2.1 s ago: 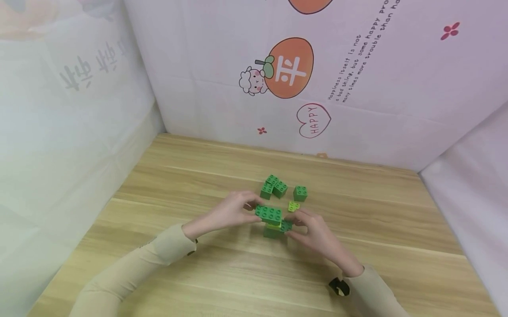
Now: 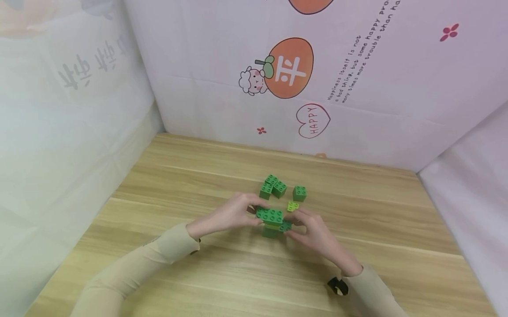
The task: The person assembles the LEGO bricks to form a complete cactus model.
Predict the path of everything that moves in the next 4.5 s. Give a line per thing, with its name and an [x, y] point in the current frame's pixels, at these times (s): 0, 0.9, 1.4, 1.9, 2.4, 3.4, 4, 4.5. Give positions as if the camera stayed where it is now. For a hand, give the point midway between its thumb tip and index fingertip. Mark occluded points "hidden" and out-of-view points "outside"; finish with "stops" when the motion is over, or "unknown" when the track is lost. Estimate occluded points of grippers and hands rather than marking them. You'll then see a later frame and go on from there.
left hand: [271, 215] [272, 217] [272, 217] [273, 218] [272, 217] [271, 215] [264, 192] [265, 188]

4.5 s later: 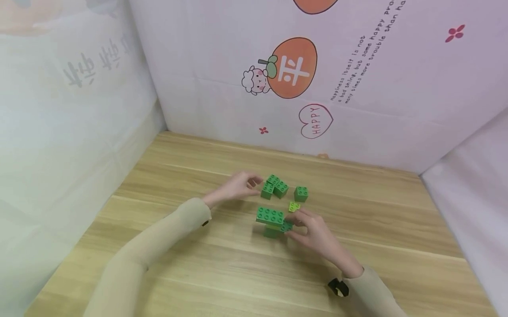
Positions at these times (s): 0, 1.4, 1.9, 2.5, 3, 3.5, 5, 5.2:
square green 2x2 brick: [268, 191] [269, 190] [268, 190] [261, 190] [257, 190] [255, 193] [254, 198] [255, 201]
left hand: [266, 188] [272, 191] [270, 189] [264, 189] [259, 189] [257, 192] [255, 199] [256, 200]

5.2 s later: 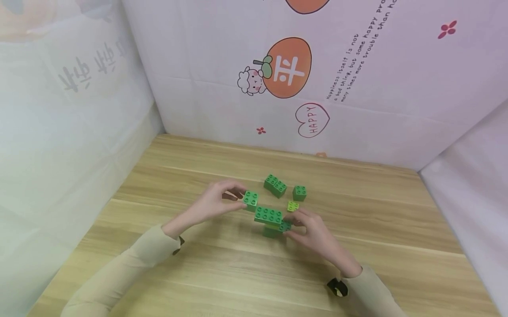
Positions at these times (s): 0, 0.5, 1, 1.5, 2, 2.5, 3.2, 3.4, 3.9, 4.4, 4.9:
square green 2x2 brick: [251, 200] [252, 203] [253, 205] [253, 206] [255, 206] stops
left hand: [253, 200] [253, 204] [254, 205] [255, 206] [257, 208] [259, 209] [260, 209] stops

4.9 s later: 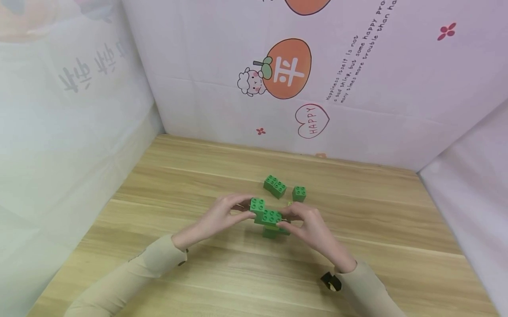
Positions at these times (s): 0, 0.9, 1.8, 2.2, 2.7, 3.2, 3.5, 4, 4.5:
right hand: [283, 221] [282, 220] [282, 220] [283, 220] [283, 220] [282, 220] [283, 221] [283, 220] [299, 207]

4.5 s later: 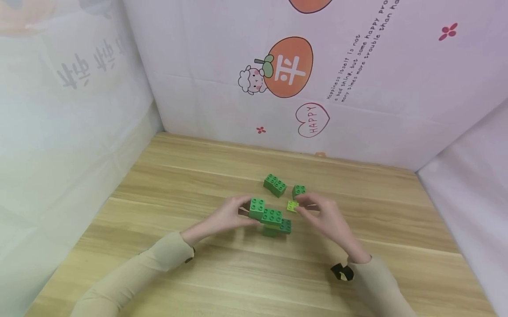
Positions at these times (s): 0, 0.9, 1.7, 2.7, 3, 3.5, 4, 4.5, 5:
small lime-green brick: [292, 206] [293, 206] [292, 209] [292, 211] [293, 210] [296, 213] [295, 218] [293, 222] [292, 224]
right hand: [300, 206] [305, 207] [300, 211] [301, 213] [301, 213] [303, 217] [303, 221] [300, 224] [299, 224]

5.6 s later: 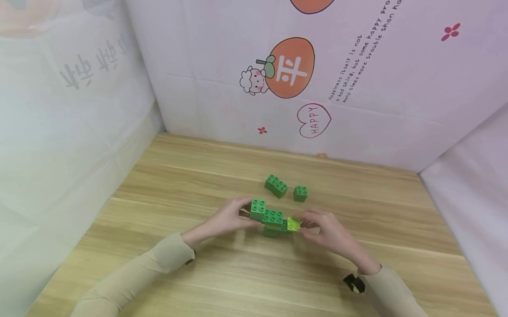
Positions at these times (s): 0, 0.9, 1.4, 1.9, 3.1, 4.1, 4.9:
right hand: [301, 226] [300, 226] [300, 225] [300, 224] [299, 226] [310, 210] [315, 197]

